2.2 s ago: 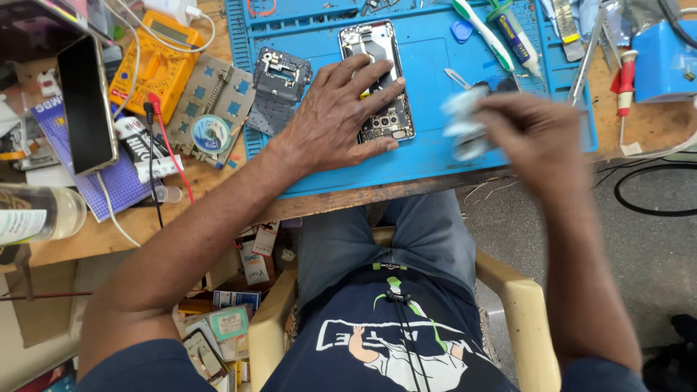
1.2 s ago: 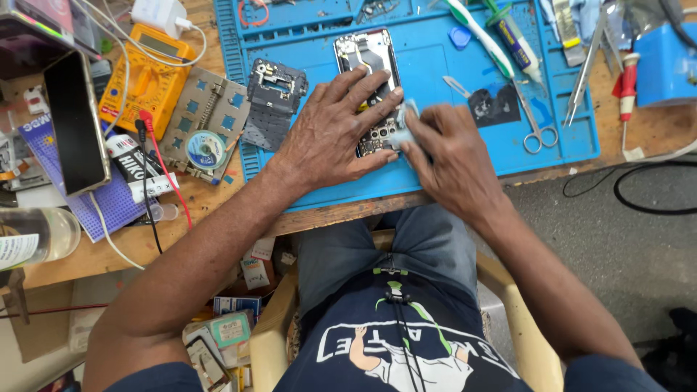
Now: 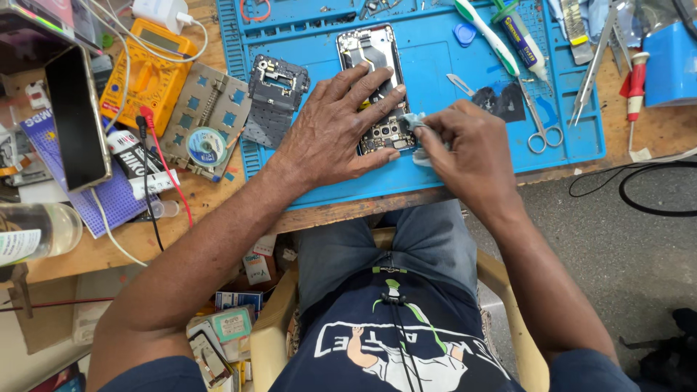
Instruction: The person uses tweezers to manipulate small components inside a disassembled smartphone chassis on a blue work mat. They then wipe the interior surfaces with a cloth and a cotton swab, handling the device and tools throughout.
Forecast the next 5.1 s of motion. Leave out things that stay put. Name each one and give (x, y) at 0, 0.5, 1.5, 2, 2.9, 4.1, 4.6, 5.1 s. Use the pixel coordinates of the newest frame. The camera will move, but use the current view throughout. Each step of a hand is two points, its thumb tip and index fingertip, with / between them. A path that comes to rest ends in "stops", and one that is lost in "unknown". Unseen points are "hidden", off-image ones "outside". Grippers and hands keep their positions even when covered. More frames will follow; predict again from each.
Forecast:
small pale blue cleaning cloth: (419, 137) (419, 119) (417, 108) (416, 107) (424, 120) (420, 105) (427, 133) (431, 149)
right hand: (425, 132)/(426, 129) (416, 101)/(423, 98) (413, 92)/(420, 89) (414, 83)/(420, 80) (422, 104)/(425, 99) (418, 93)/(427, 90) (423, 113)/(430, 111) (428, 127)/(433, 122)

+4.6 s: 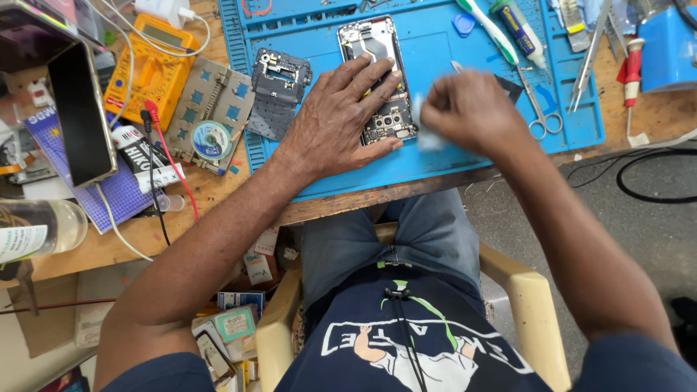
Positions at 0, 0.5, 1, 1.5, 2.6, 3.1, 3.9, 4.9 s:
small pale blue cleaning cloth: (427, 126) (432, 142) (425, 110) (418, 74) (419, 59) (414, 64) (416, 48) (413, 55)
right hand: (423, 106)/(430, 104) (428, 120)/(433, 115) (418, 86)/(426, 83) (411, 56)/(418, 54) (411, 41)/(418, 41) (406, 34)/(413, 33) (407, 31)/(412, 28) (405, 34)/(410, 35)

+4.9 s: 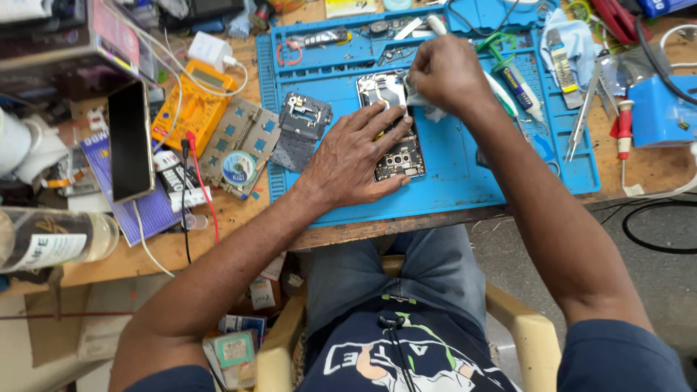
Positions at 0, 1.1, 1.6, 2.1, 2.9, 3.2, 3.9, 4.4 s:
small pale blue cleaning cloth: (424, 101) (421, 228) (391, 268) (106, 169) (49, 193) (142, 217) (428, 164) (419, 134)
left hand: (406, 180)/(407, 120) (409, 227)/(411, 215) (369, 276)/(376, 284) (63, 207)/outside (43, 194)/outside (11, 226)/outside (398, 171)/(395, 112) (400, 174)/(395, 115)
right hand: (417, 84)/(422, 85) (426, 228)/(428, 210) (398, 225)/(388, 226) (86, 149)/(70, 131) (17, 185)/outside (150, 196)/(140, 175) (438, 182)/(424, 158) (432, 164)/(419, 139)

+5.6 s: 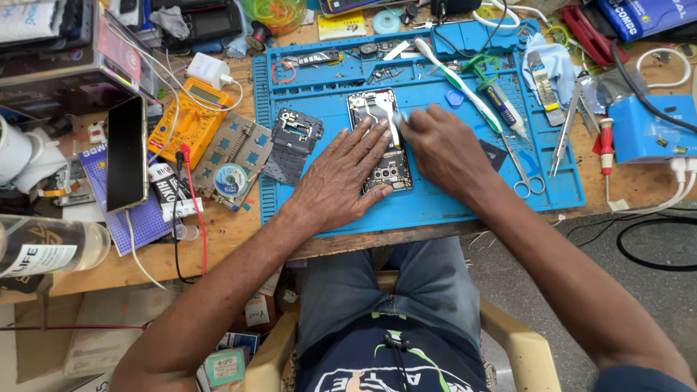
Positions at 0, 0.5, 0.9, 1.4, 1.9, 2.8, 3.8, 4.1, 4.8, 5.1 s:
open smartphone chassis: (380, 140) (380, 140) (380, 140) (380, 140) (380, 140) (380, 140) (367, 136) (370, 109) (371, 180) (372, 182)
small pale blue cleaning cloth: (401, 120) (396, 103) (396, 97) (395, 93) (438, 89) (424, 182) (392, 224) (552, 163) (455, 168) (422, 151)
left hand: (392, 190)/(388, 132) (392, 192)/(388, 133) (393, 193)/(388, 135) (393, 193)/(388, 135) (393, 188)/(389, 130) (396, 185)/(390, 127) (358, 157)/(380, 114) (385, 103)/(381, 93) (386, 206)/(390, 147) (390, 207)/(393, 148)
right hand: (417, 144)/(404, 130) (411, 127)/(397, 114) (413, 119)/(399, 105) (413, 113)/(400, 100) (446, 89)/(431, 75) (440, 197)/(420, 181) (437, 231)/(414, 216) (555, 174)/(538, 157) (474, 173)/(460, 151) (446, 163)/(427, 151)

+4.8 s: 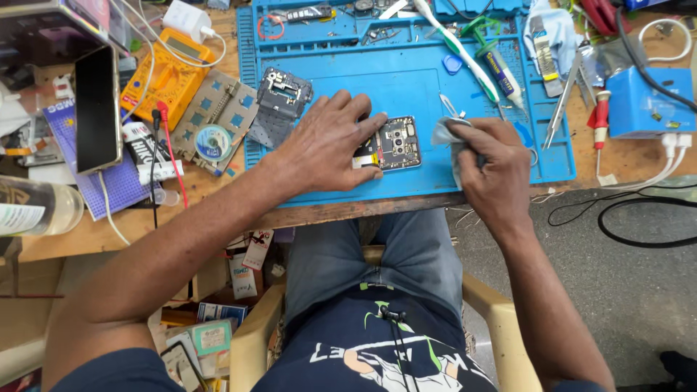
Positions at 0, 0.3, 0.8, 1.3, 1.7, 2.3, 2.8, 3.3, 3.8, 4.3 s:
small pale blue cleaning cloth: (449, 139) (416, 121) (416, 122) (450, 148) (426, 126) (445, 127) (409, 118) (468, 118) (415, 115) (484, 155)
left hand: (376, 177)/(383, 115) (381, 179)/(386, 117) (382, 179)/(388, 119) (385, 181)/(390, 122) (386, 180)/(391, 123) (387, 176)/(393, 119) (387, 178)/(384, 116) (388, 180)/(379, 126) (387, 179)/(379, 124) (405, 107)/(408, 107)
right hand: (467, 145)/(454, 122) (440, 135)/(420, 122) (443, 144)/(423, 128) (440, 127)/(439, 118) (427, 117)/(427, 115) (434, 115)/(430, 107) (410, 115)/(409, 110) (454, 106)/(451, 98) (423, 102)/(424, 100) (499, 135)/(504, 137)

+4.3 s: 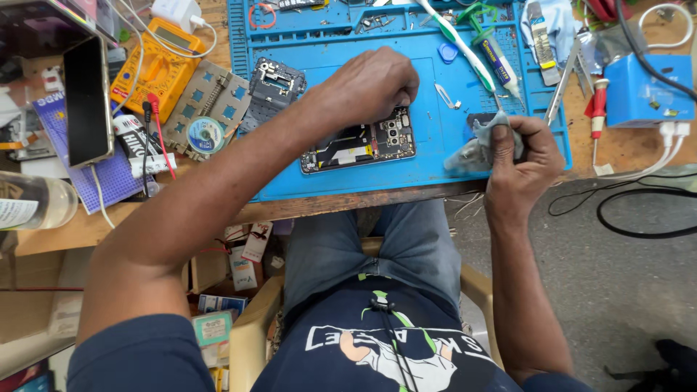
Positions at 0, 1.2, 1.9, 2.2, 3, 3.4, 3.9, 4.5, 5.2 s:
small pale blue cleaning cloth: (480, 146) (470, 145) (424, 137) (421, 146) (413, 110) (420, 124) (424, 127) (440, 129) (436, 149)
left hand: (401, 98)/(404, 97) (384, 77)/(378, 86) (344, 180)/(334, 111) (344, 175)/(332, 113) (347, 174)/(337, 114) (349, 173)/(336, 113) stops
right hand: (495, 126)/(500, 127) (483, 126)/(487, 127) (438, 145)/(426, 127) (436, 166)/(412, 136) (437, 145)/(411, 115) (437, 141)/(412, 112) (448, 146)/(421, 119) (420, 104)/(430, 106) (429, 137)/(443, 137)

